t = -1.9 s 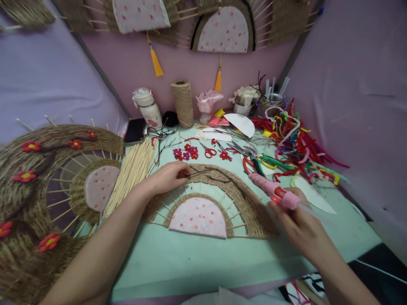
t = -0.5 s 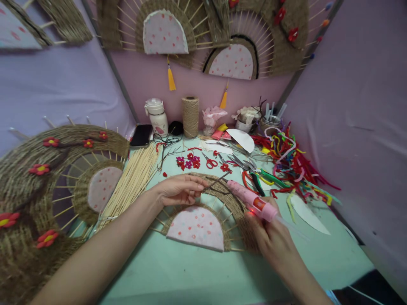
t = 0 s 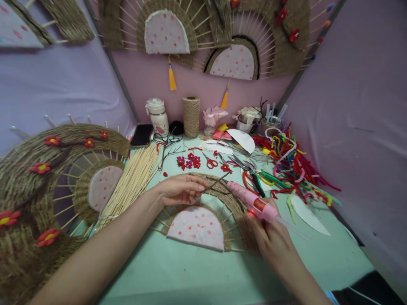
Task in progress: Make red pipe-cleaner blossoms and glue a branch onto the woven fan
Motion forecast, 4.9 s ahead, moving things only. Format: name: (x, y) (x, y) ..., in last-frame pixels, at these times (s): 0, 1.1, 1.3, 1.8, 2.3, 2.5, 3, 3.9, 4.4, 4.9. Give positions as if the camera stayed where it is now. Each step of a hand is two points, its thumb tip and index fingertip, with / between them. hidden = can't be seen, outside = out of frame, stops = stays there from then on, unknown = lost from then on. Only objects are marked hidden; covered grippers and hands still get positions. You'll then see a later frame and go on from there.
pink hot glue gun: (253, 202) (243, 210) (243, 210) (257, 208) (270, 208) stops
thin brown branch piece: (218, 180) (216, 181) (216, 181) (205, 178) (204, 180) stops
left hand: (205, 190)/(208, 186) (206, 190)/(207, 185) (206, 190)/(207, 185) (196, 186)/(196, 179) (192, 185)/(193, 180) (193, 185)/(193, 181) (193, 188)/(195, 182) (192, 181)/(199, 184) (191, 180)/(200, 181) (198, 181)/(204, 187)
right hand: (248, 210)/(246, 210) (239, 219)/(239, 221) (239, 218)/(238, 220) (254, 218)/(252, 219) (266, 216)/(262, 213) (265, 217)/(264, 218) (265, 218)/(267, 221) (265, 217)/(265, 219) stops

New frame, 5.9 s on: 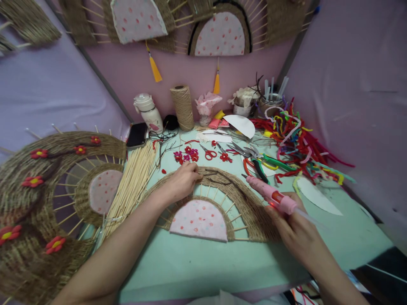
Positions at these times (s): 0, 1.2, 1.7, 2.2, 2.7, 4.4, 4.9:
left hand: (196, 177)/(200, 184) (200, 172)/(200, 178) (200, 173)/(201, 178) (199, 169)/(200, 174) (200, 174)/(203, 180) (187, 167)/(188, 170) (191, 164)/(190, 167)
right hand: (269, 204)/(269, 206) (269, 204)/(271, 207) (269, 204)/(272, 207) (269, 204)/(272, 207) (271, 205)/(272, 208) (267, 205)/(261, 198) unknown

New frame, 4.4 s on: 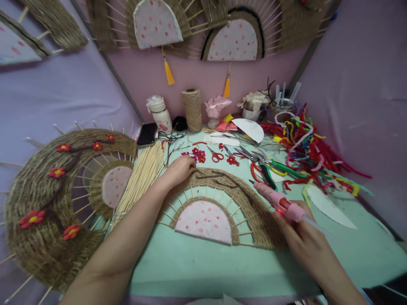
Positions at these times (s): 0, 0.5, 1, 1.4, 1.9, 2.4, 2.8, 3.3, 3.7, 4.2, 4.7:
pink hot glue gun: (279, 202) (279, 202) (280, 203) (280, 202) (280, 203) (282, 205) (301, 198) (388, 192) (324, 208) (271, 205) (269, 204)
short brown branch piece: hidden hidden hidden hidden (196, 165) (218, 167) (176, 136) (170, 130) (199, 152) (219, 171) (219, 177)
left hand: (194, 168)/(195, 171) (198, 165)/(197, 168) (195, 166)/(196, 167) (196, 167)/(197, 168) (195, 164)/(196, 167) (214, 174)/(212, 176) (176, 138)/(174, 141) (173, 137)/(171, 138) (201, 165)/(196, 162) (216, 186)/(210, 184) (217, 188)/(212, 186)

